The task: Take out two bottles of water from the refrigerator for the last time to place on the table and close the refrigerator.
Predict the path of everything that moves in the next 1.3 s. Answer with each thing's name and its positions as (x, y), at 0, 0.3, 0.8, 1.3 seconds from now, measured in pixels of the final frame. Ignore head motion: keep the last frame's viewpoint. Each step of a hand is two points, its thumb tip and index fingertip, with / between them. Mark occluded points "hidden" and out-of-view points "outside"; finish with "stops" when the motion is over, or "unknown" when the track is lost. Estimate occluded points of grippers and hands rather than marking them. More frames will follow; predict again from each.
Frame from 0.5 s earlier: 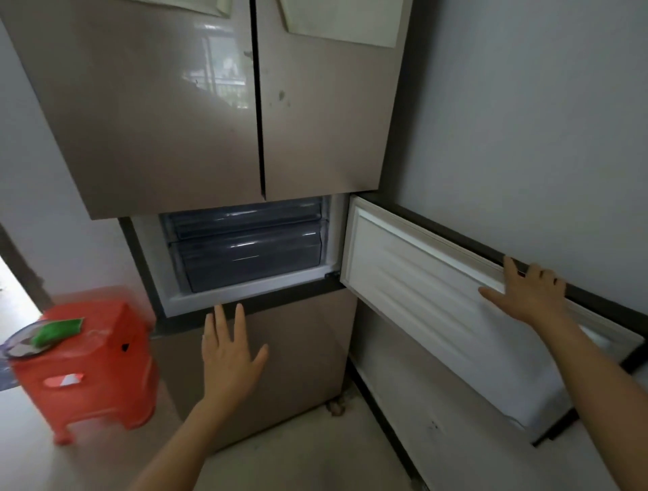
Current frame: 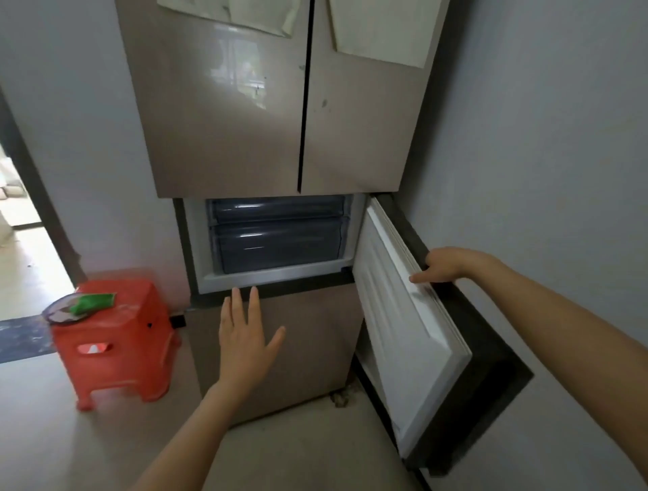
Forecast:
refrigerator middle compartment door: (417, 329) (324, 318) (295, 262) (291, 237)
left hand: (282, 321)/(249, 282) (278, 315)/(253, 267) (215, 272)/(214, 262) (217, 265)/(207, 222)
right hand: (409, 278)/(432, 275) (336, 257)/(350, 260) (263, 238)/(276, 221) (248, 259)/(251, 226)

